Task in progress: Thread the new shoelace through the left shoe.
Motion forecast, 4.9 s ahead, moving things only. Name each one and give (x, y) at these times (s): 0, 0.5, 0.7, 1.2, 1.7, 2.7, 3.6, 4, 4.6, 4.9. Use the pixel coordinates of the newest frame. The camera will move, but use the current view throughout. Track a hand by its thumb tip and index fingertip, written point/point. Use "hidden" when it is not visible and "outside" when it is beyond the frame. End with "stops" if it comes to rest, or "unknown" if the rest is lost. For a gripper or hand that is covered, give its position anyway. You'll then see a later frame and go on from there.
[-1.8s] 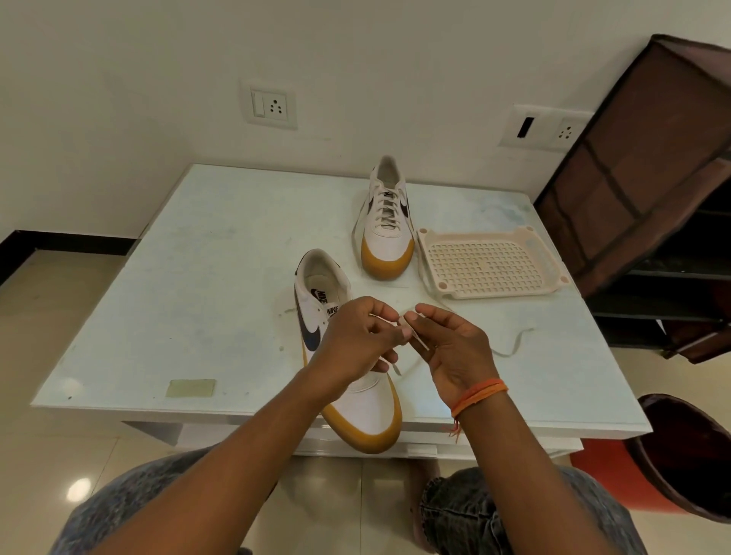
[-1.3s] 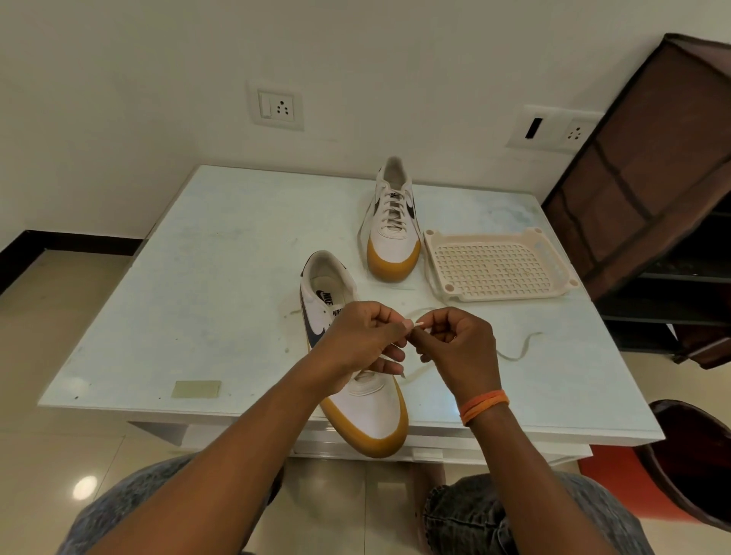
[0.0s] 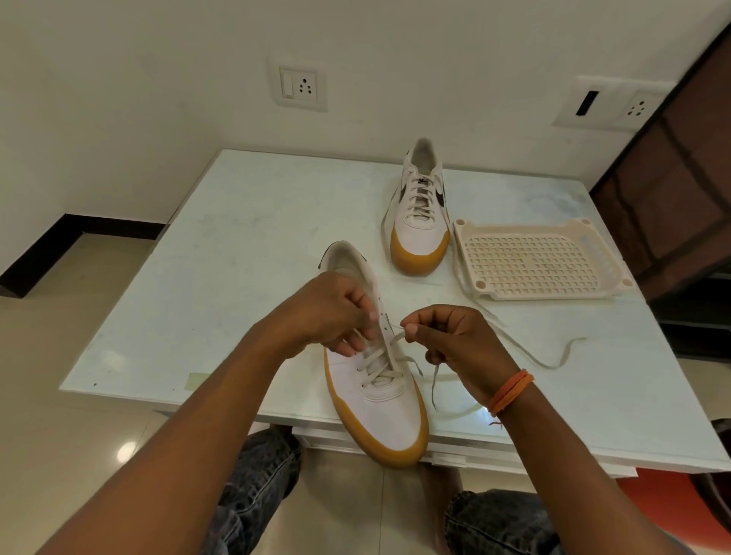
flat white shoelace: (395, 341) (377, 358) (372, 362) (386, 357) (379, 359) (376, 353) (385, 353) (387, 356) (384, 354) (387, 360)
left hand: (368, 320)/(363, 324) (341, 336)/(340, 339) (352, 346)/(344, 337) (361, 349)/(365, 344) (362, 355)/(364, 349) (263, 292)/(264, 288) (285, 310)/(281, 302) (375, 343)/(371, 331) (284, 302)/(275, 297) (374, 355)/(369, 344)
right hand: (407, 333)/(402, 327) (383, 345)/(382, 339) (372, 357)/(379, 347) (389, 345)/(388, 347) (383, 344)/(384, 343) (419, 326)/(386, 329) (432, 335)/(396, 323) (424, 333)/(394, 323) stops

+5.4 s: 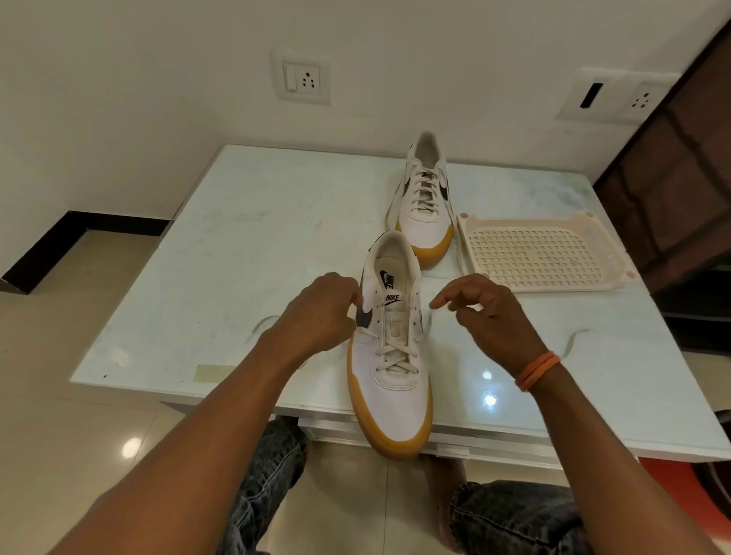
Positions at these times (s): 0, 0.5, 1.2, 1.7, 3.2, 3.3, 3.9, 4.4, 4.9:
flat white shoelace: (393, 348) (356, 332) (476, 335) (490, 348) (387, 346) (387, 346) (385, 332) (392, 341) (395, 337)
left hand: (355, 319)/(362, 302) (442, 355)/(446, 345) (456, 359)/(462, 350) (484, 419)/(489, 404) (378, 322)/(373, 322) (379, 319)/(373, 322) (284, 273)/(260, 264) (380, 307)/(364, 322) (378, 301)/(377, 314)
right hand: (462, 319)/(435, 302) (533, 354)/(548, 340) (504, 306)/(501, 289) (488, 298)/(482, 286) (388, 322)/(391, 320) (387, 322)/(389, 319) (432, 314)/(398, 313) (396, 345)/(418, 347) (417, 319)/(416, 336)

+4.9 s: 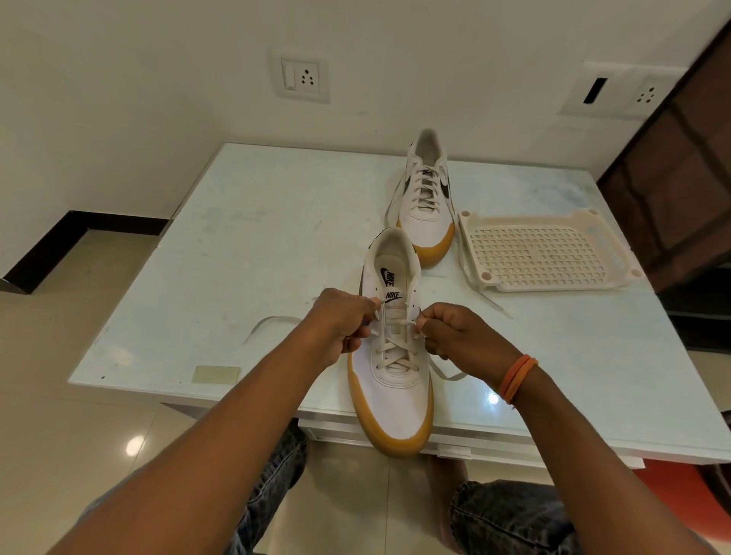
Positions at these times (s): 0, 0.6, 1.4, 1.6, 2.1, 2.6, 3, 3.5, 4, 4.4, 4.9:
white sneaker with gum sole: (391, 343) (391, 343) (391, 344) (392, 345) (390, 345) (389, 345) (373, 353) (384, 328) (391, 345) stops
flat white shoelace: (395, 338) (397, 332) (397, 332) (395, 331) (388, 327) (391, 339) (353, 337) (312, 294) (389, 322) stops
left hand: (377, 301)/(376, 314) (353, 275)/(358, 282) (376, 303)/(367, 323) (349, 278)/(348, 284) (304, 277)/(293, 292) (364, 338)/(361, 327) (345, 335)/(341, 333) (280, 212)/(297, 206) (380, 298)/(380, 304) (361, 324)/(350, 335) (360, 326)/(352, 326)
right hand: (417, 320)/(416, 336) (433, 328)/(434, 337) (446, 319)/(402, 292) (448, 318)/(404, 294) (447, 317)/(405, 293) (410, 323)/(394, 299) (371, 333)/(367, 311) (345, 372)/(346, 359) (408, 313)/(406, 302) (435, 319)/(434, 311) (427, 315)/(418, 311)

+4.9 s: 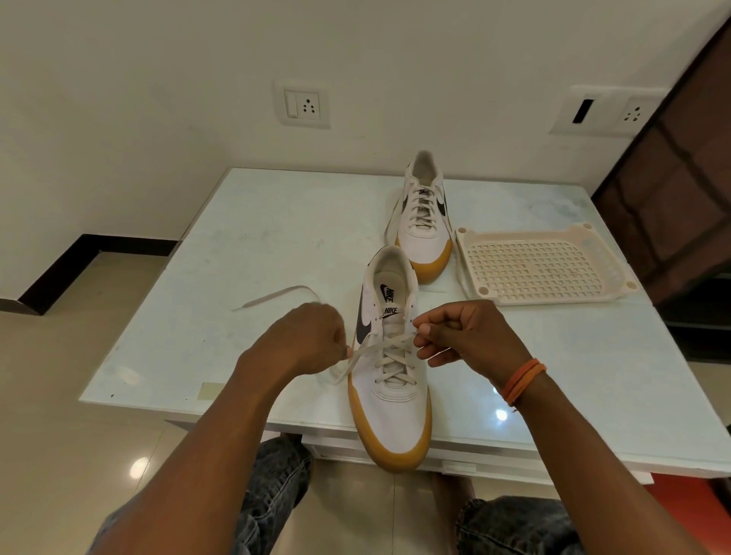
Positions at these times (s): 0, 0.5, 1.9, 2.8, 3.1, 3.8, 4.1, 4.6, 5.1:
flat white shoelace: (391, 342) (394, 357) (394, 365) (392, 366) (392, 365) (392, 365) (424, 332) (393, 362) (393, 358)
left hand: (359, 341)/(352, 342) (396, 324)/(398, 318) (392, 333)/(395, 330) (404, 340)/(405, 335) (409, 340)/(410, 341) (405, 347)/(403, 348) (404, 342)/(395, 343) (396, 336)/(401, 341) (387, 344)/(375, 335)
right hand: (424, 330)/(415, 326) (425, 314)/(427, 310) (418, 351)/(420, 338) (410, 345)/(417, 342) (413, 337)/(415, 342) (419, 338)/(423, 328) (478, 316)/(480, 316) (415, 340)/(421, 338) (419, 337)/(426, 341)

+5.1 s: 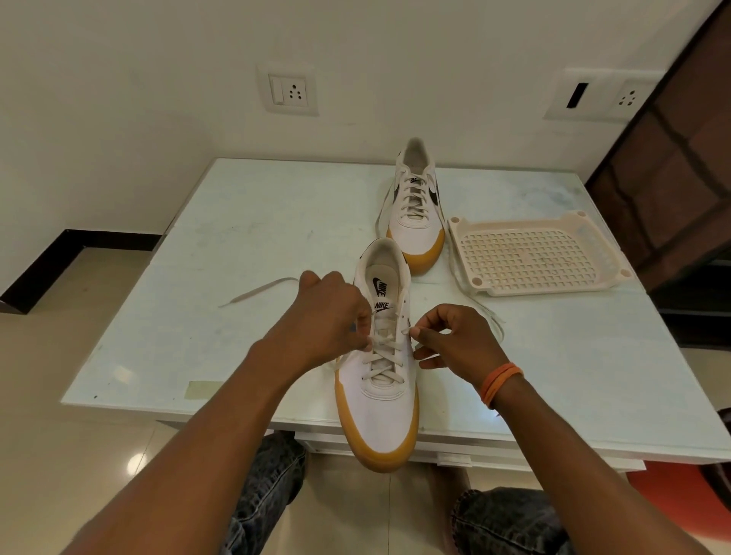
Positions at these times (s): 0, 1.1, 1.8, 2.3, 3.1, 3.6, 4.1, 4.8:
flat white shoelace: (385, 352) (384, 347) (377, 337) (388, 317) (386, 343) (386, 354) stops
left hand: (378, 338)/(365, 329) (369, 325)/(358, 340) (378, 289)/(384, 279) (341, 313)/(341, 324) (379, 304)/(380, 304) (385, 304)/(385, 301) (389, 308)/(391, 302) (398, 312)/(395, 305)
right hand: (412, 330)/(418, 334) (413, 304)/(424, 285) (355, 325)/(380, 286) (435, 301)/(427, 306) (424, 300)/(431, 291) (415, 318)/(406, 305) (416, 320)/(410, 308) (408, 321)/(406, 315)

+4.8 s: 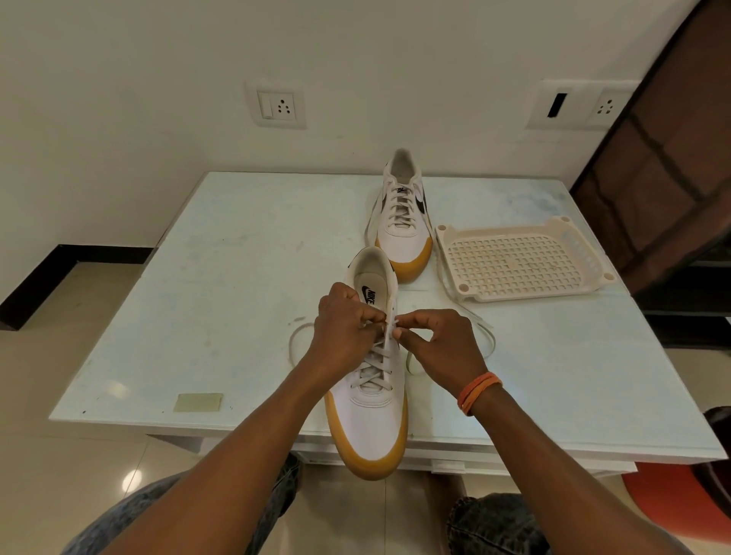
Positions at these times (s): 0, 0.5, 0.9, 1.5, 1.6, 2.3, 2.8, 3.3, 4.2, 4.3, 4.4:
flat white shoelace: (375, 362) (405, 320) (373, 360) (394, 326) (375, 348) (397, 330) (412, 339) (419, 333) (447, 344) (446, 346) (428, 344)
left hand: (385, 320)/(382, 313) (382, 332)/(376, 324) (385, 335)/(380, 333) (389, 343)/(383, 334) (389, 346)/(383, 335) (383, 345)/(376, 330) (384, 338)/(377, 328) (382, 332)/(374, 329) (386, 304)/(383, 293) (359, 301)/(358, 287) (345, 304)/(342, 295)
right hand: (394, 329)/(393, 322) (489, 274)/(482, 280) (398, 319)/(403, 320) (431, 300)/(443, 287) (396, 320)/(406, 305) (471, 294)/(471, 279) (481, 345)/(499, 347) (553, 292)/(563, 292) (578, 283)/(584, 276) (534, 285)/(537, 274) (484, 290)/(481, 279)

